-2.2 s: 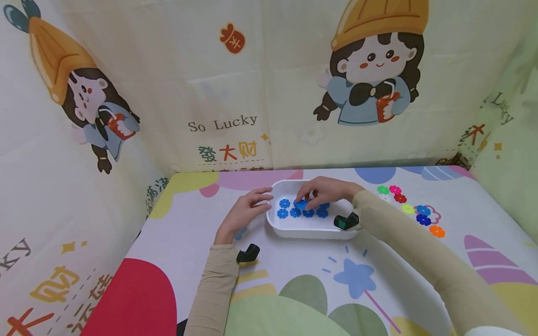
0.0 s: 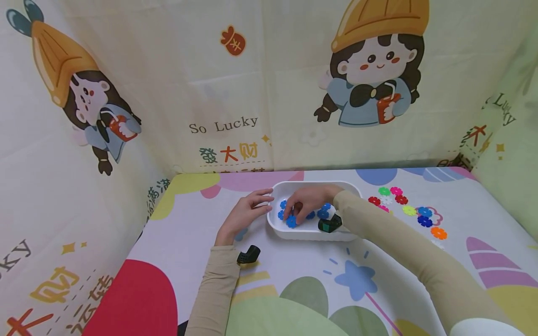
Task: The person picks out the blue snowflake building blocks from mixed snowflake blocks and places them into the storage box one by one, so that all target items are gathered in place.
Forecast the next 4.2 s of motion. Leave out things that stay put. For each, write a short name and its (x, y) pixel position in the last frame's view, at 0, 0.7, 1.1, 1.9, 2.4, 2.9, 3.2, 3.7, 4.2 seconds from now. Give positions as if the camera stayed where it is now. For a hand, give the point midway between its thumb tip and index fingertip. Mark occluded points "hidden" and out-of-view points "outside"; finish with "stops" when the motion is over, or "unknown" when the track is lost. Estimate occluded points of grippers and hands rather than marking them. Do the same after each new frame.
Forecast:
right hand: (289, 223) (290, 226) (289, 226) (288, 224) (293, 209) (325, 187) (353, 187) (392, 202) (424, 213)

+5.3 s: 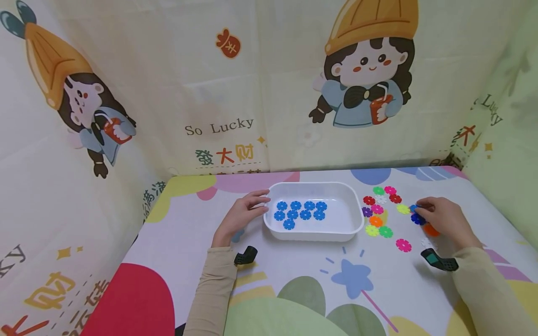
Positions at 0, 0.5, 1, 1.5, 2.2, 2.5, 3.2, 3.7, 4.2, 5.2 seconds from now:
blue snowflake block: (414, 208) (413, 207) (413, 205) (415, 204) (417, 206) (416, 206) (410, 197) (382, 180) (350, 175) (311, 196)
right hand: (420, 210) (416, 210) (416, 209) (416, 209) (417, 210) (417, 210) (409, 201) (381, 184) (351, 180) (309, 200)

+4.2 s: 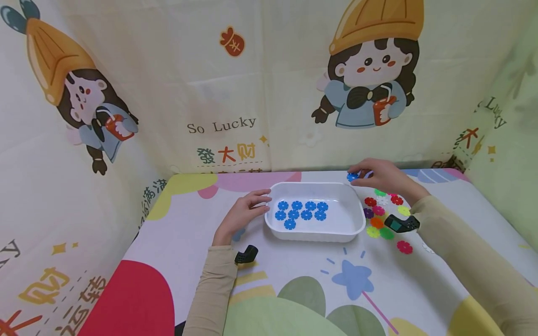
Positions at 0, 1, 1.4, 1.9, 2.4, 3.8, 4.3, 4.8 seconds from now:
blue snowflake block: (353, 176) (313, 196) (310, 201) (309, 205) (308, 208) (307, 222) stops
right hand: (353, 181) (311, 200) (309, 205) (307, 210) (306, 212) (304, 225) stops

